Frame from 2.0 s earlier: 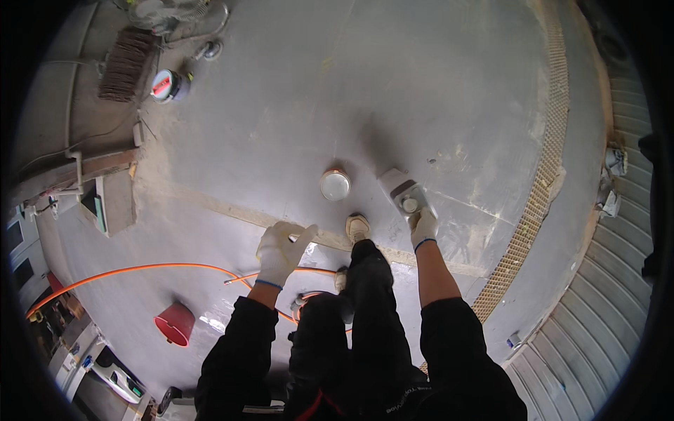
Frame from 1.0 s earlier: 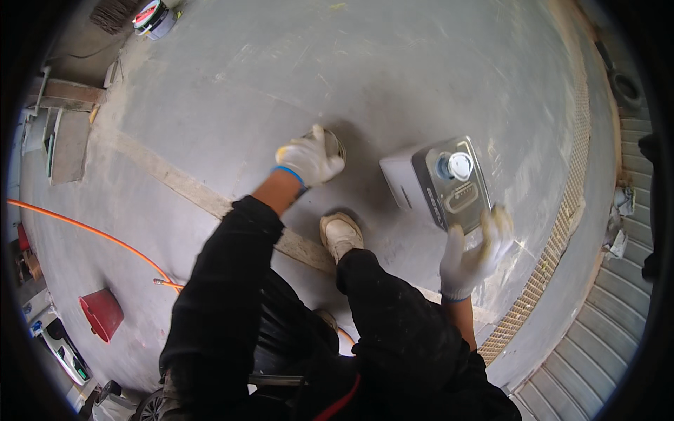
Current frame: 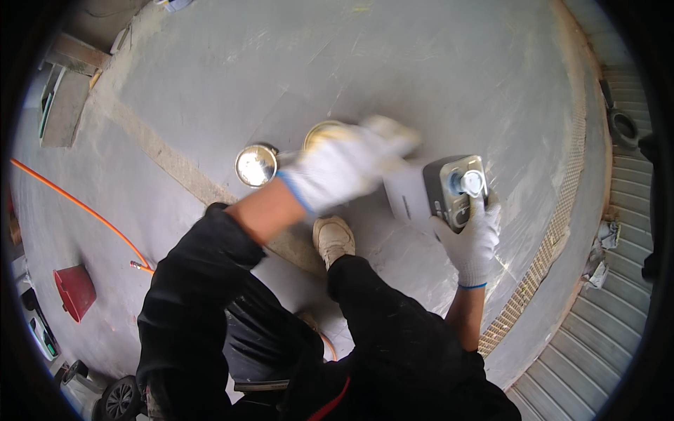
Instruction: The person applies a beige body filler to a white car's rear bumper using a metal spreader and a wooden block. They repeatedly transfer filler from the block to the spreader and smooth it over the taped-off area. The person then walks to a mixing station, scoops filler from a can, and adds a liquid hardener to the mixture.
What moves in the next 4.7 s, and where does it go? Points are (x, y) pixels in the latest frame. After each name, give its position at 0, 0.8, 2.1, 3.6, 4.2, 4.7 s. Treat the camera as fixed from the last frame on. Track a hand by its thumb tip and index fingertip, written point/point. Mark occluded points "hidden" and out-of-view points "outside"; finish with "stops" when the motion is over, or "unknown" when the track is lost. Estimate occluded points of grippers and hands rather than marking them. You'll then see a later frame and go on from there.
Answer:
round red can of beige filler: (321, 137) (321, 137) hidden (325, 147) (363, 125) (350, 105)
rectangular grey and white metal canister: (437, 192) (437, 192) (437, 192) (437, 192) (443, 184) (421, 152)
flat metal spreader: (388, 133) (394, 129) (391, 111) (312, 196) (341, 217) (332, 201)
left hand: (380, 171)/(398, 150) (458, 193)/(460, 171) (453, 191)/(455, 183) (315, 148)/(303, 156) (344, 142)/(335, 120) (329, 122)/(290, 90)
right hand: (434, 219)/(474, 183) (424, 214)/(455, 192) (426, 209)/(460, 188) (433, 220)/(470, 178) (440, 219)/(460, 177) (431, 188)/(427, 140)

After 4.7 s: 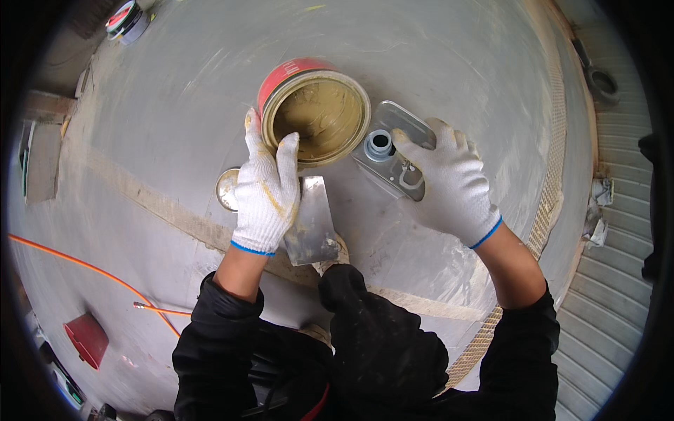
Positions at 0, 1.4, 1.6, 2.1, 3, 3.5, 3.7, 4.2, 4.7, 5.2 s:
round red can of beige filler: (314, 114) (233, 154) (233, 155) (229, 155) (282, 163) (282, 185) (271, 176) (251, 154) (172, 141) (119, 179)
rectangular grey and white metal canister: (395, 153) (286, 152) (279, 153) (271, 153) (398, 150) (410, 163) (410, 164) (409, 166) stops
flat metal spreader: (310, 221) (259, 228) (258, 227) (257, 222) (264, 233) (245, 247) (241, 244) (240, 239) (195, 220) (162, 236)
left hand: (291, 139)/(246, 112) (223, 171)/(193, 167) (222, 173)/(194, 169) (218, 171)/(200, 169) (263, 173)/(254, 178) (260, 187)/(255, 180) (249, 180)/(237, 163) (226, 173)/(214, 153) (157, 177)/(137, 162) (117, 215)/(97, 211)
right hand: (412, 188)/(400, 138) (313, 159)/(305, 144) (307, 162)/(301, 147) (298, 158)/(287, 147) (427, 176)/(425, 127) (435, 196)/(442, 152) (436, 194)/(444, 152) (437, 191)/(447, 150) (440, 188)/(449, 148) (445, 186)/(453, 145)

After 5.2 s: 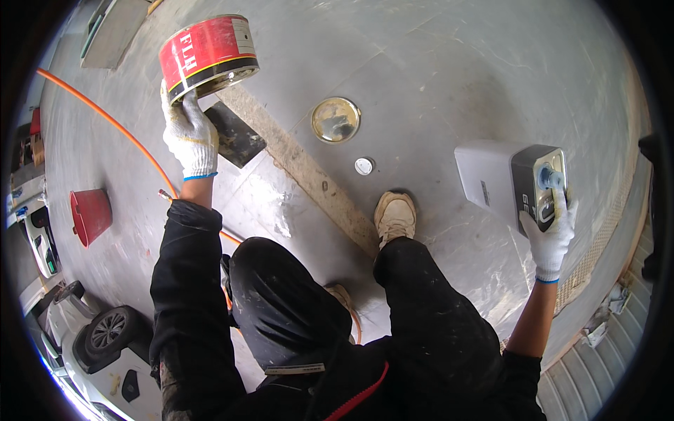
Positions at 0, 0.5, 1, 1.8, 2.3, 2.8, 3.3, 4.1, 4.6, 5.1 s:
round red can of beige filler: (209, 58) (178, 79) (159, 85) (196, 81) (285, 122) (306, 144) (319, 165) (325, 150) (294, 131) (145, 104)
flat metal spreader: (233, 135) (214, 143) (204, 143) (240, 162) (264, 199) (271, 213) (278, 234) (288, 222) (271, 201) (199, 153)
left hand: (189, 93)/(167, 81) (163, 117)/(139, 108) (146, 125)/(123, 121) (184, 113)/(186, 108) (258, 133)/(252, 141) (279, 150)/(269, 155) (291, 173)/(286, 182) (296, 156)/(291, 159) (267, 143)/(253, 127) (133, 147)/(128, 139)

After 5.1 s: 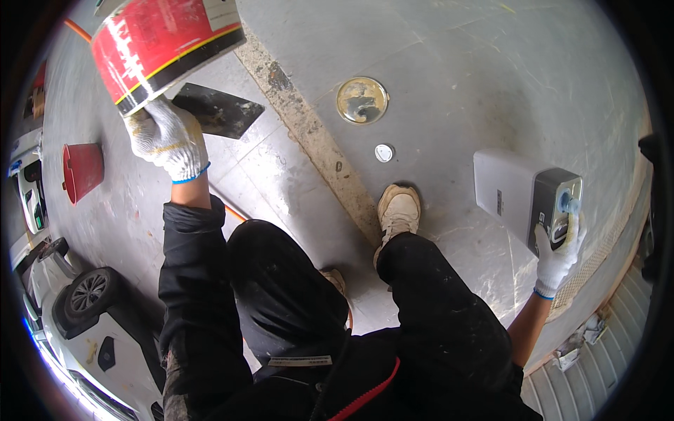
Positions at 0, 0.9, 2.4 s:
round red can of beige filler: (166, 47) (222, 57) (332, 120)
round metal can lid: (361, 100) (361, 100) (486, 151)
flat metal spreader: (218, 111) (254, 143) (299, 175)
left hand: (143, 93)/(139, 84) (208, 84)/(213, 88) (310, 120)/(303, 118)
right hand: (542, 230)/(573, 207) (558, 232)/(588, 216) (470, 197)/(525, 131)

